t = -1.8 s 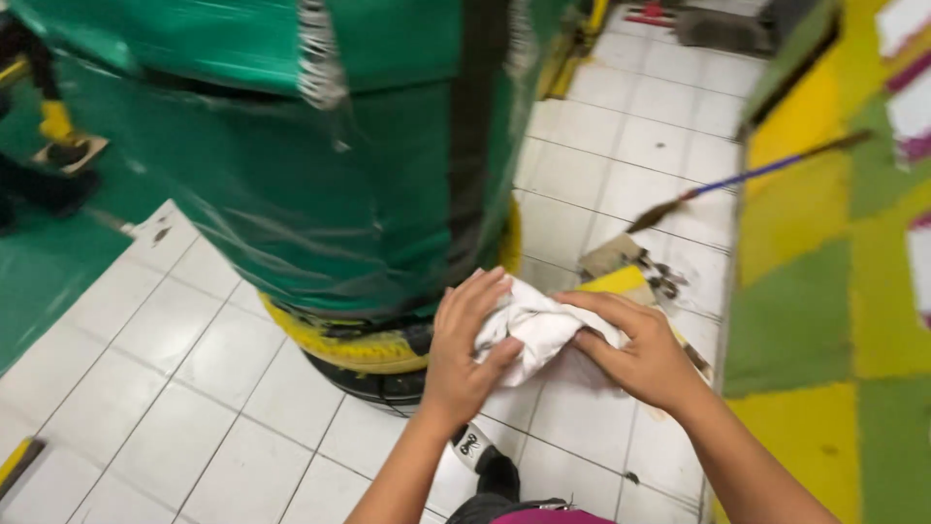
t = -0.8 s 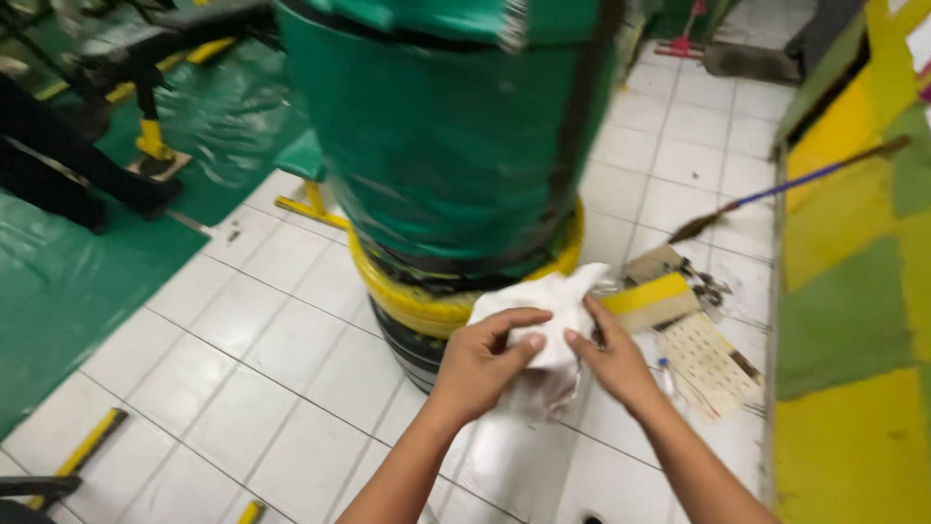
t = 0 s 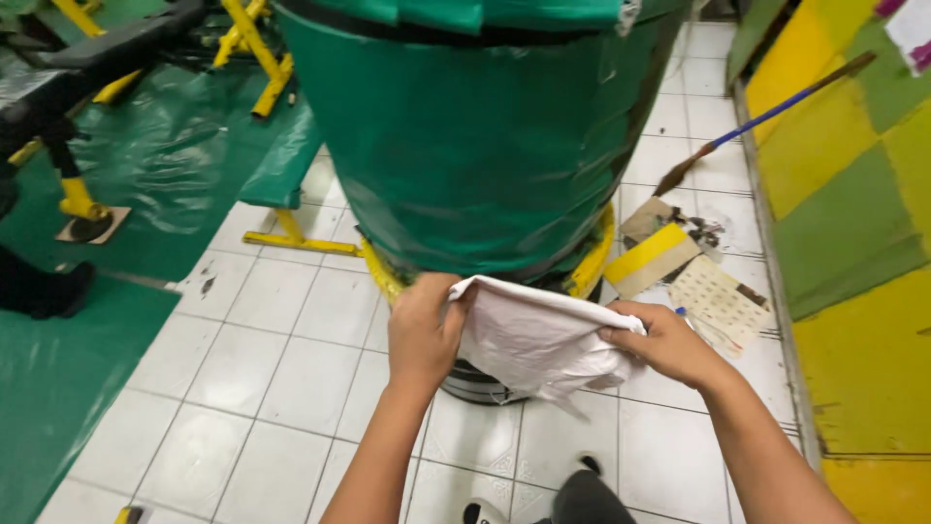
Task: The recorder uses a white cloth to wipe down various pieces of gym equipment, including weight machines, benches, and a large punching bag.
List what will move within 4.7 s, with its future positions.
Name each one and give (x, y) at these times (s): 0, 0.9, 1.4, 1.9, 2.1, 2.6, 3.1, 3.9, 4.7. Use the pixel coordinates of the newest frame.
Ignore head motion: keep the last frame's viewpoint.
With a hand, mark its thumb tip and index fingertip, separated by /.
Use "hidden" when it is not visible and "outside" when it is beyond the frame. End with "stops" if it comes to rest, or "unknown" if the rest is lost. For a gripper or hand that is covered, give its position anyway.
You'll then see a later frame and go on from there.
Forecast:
white cloth: (545, 338) (642, 278) (635, 271) (655, 269) (591, 348) (596, 273) (618, 279) (479, 144) (455, 141)
left hand: (466, 292)/(461, 285) (599, 258)/(595, 236) (546, 352)/(537, 337) (597, 314)/(609, 293) (602, 304)/(612, 300) (521, 251)/(523, 238) (598, 267)/(593, 230) (381, 113)/(341, 61) (376, 146)/(346, 96)
right hand: (604, 333)/(595, 324) (663, 278)/(660, 232) (675, 224)/(676, 197) (675, 223)/(679, 194) (643, 279)/(684, 200) (603, 278)/(617, 242) (638, 265)/(648, 218) (456, 179)/(435, 148) (432, 173)/(429, 138)

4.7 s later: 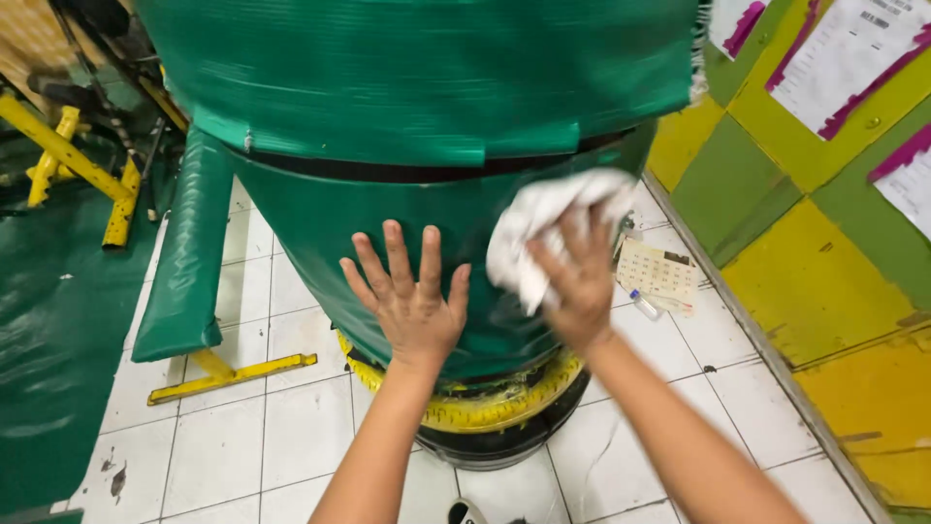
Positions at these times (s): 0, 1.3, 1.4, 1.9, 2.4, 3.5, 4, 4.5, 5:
white cloth: (550, 233) (434, 326) (459, 309) (280, 304) (342, 203) outside outside (295, 114) (308, 198)
left hand: (465, 267)/(433, 230) (284, 223)/(264, 186) (291, 239)/(274, 200) (285, 251)/(268, 213) (237, 186)/(209, 129) outside outside outside (307, 199)/(299, 147)
right hand: (525, 271)/(527, 240) (388, 344)/(397, 312) (363, 310)/(371, 278) (278, 323)/(268, 300) (313, 236)/(303, 209) outside unknown

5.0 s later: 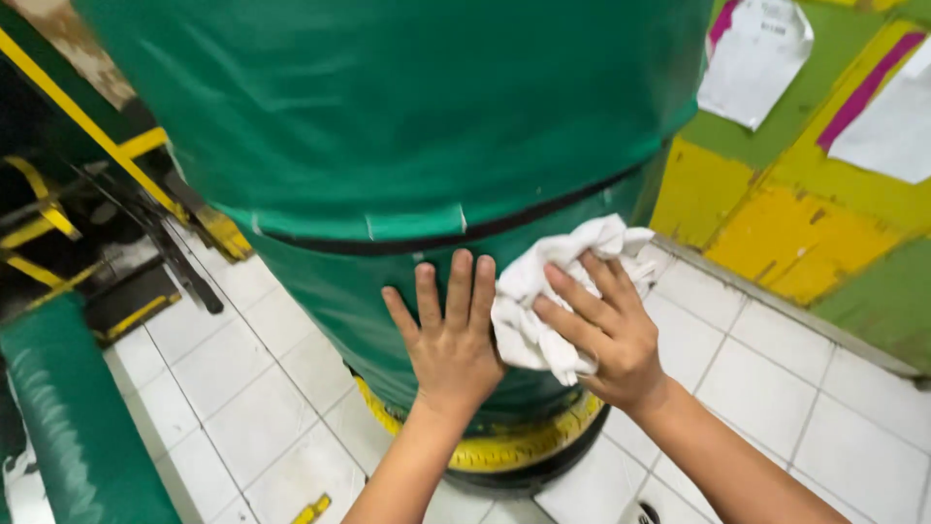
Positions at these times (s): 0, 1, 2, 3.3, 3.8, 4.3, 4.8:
white cloth: (560, 291) (587, 225) (594, 429) (645, 198) (579, 88) outside outside
left hand: (492, 304)/(482, 250) (527, 332)/(497, 287) (521, 486)/(528, 445) (663, 224)/(667, 203) (660, 78)/(662, 59) (593, 70)/(586, 51) (579, 80)/(576, 61)
right hand: (552, 333)/(544, 292) (560, 291)/(571, 253) (609, 459)/(586, 426) (648, 194)/(643, 175) (595, 94)/(583, 81) (572, 27)/(562, 11) (576, 48)/(566, 32)

